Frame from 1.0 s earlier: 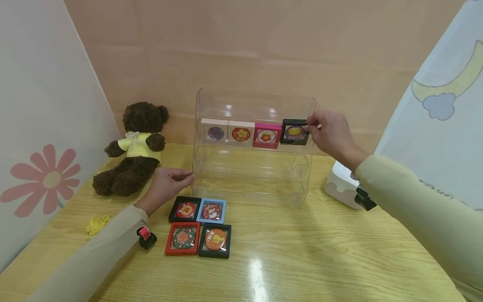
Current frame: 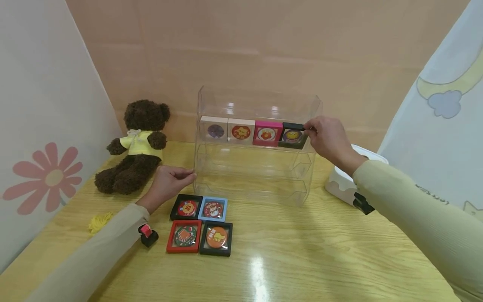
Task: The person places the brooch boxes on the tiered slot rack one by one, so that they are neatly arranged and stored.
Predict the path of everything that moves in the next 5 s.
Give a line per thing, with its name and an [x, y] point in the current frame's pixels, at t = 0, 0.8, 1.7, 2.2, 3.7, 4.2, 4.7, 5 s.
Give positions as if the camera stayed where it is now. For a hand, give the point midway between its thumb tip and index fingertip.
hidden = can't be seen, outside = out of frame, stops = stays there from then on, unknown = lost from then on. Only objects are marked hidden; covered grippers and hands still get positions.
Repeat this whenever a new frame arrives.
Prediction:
black box with orange brooch: [217, 238] [217, 238] [217, 238] [215, 238] [229, 247] [236, 244] [248, 233] [252, 226]
right hand: [312, 131] [274, 192] [235, 242] [228, 235] [242, 249] [252, 243] [264, 229] [269, 222]

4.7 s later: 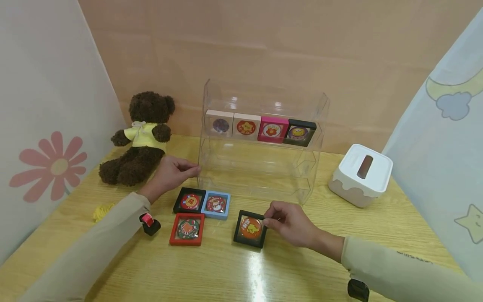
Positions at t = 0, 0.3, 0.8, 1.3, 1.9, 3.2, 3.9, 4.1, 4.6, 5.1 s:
black box with orange brooch: [251, 229] [255, 222] [256, 194] [250, 168] [241, 154] [221, 149] stops
right hand: [267, 225] [272, 218] [275, 192] [269, 167] [259, 152] [234, 146] [229, 148] [232, 153] [230, 203] [231, 217]

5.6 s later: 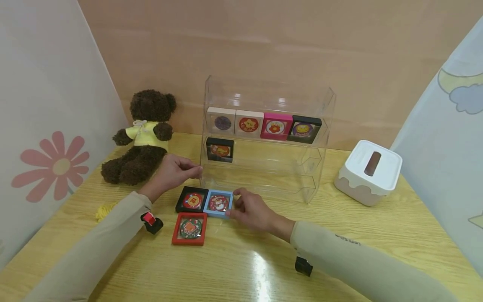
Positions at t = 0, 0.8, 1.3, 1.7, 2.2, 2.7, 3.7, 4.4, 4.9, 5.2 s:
light blue brooch box: [218, 203] [221, 206] [225, 207] [230, 209] [236, 201] [242, 179] [253, 147] [247, 152] stops
right hand: [232, 205] [233, 208] [236, 212] [245, 207] [251, 199] [259, 176] [269, 144] [262, 147] stops

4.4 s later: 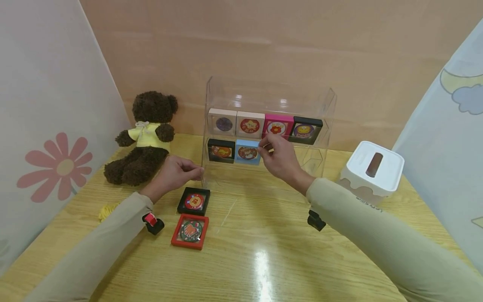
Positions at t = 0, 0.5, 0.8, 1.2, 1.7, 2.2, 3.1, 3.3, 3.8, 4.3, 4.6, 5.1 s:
red brooch box: [190, 232] [190, 232] [190, 232] [190, 232] [190, 232] [190, 232] [192, 233] [197, 236] [214, 243] [238, 240] [246, 229] [261, 200]
right hand: [263, 148] [261, 150] [261, 150] [261, 152] [229, 208] [209, 230] [203, 233] [208, 238] [225, 244] [252, 236] [263, 226] [278, 199]

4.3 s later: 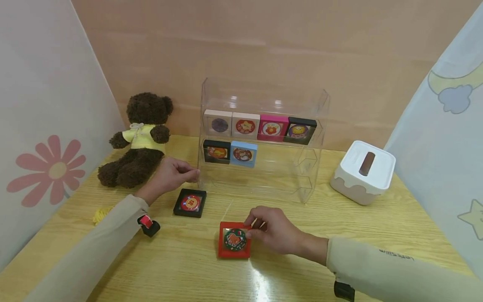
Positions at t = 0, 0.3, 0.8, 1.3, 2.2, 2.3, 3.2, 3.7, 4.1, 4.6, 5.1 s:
red brooch box: [235, 240] [243, 229] [257, 200] [269, 171] [276, 150] [275, 149] [270, 155] stops
right hand: [249, 236] [259, 226] [274, 199] [288, 169] [295, 147] [294, 147] [286, 153] [285, 154] [285, 151] [263, 162] [222, 204]

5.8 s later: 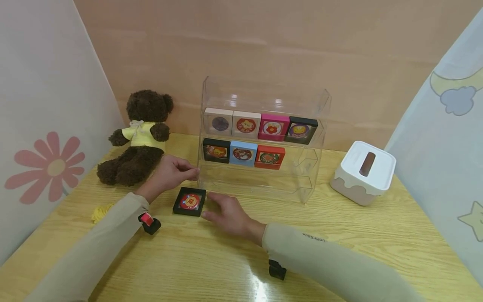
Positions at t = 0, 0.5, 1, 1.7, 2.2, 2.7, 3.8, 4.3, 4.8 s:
black box with red brooch: [189, 201] [190, 202] [192, 204] [212, 214] [229, 214] [264, 198] [307, 147] [305, 146] [301, 149]
right hand: [206, 204] [203, 200] [203, 203] [224, 214] [244, 214] [283, 200] [331, 145] [328, 143] [322, 146]

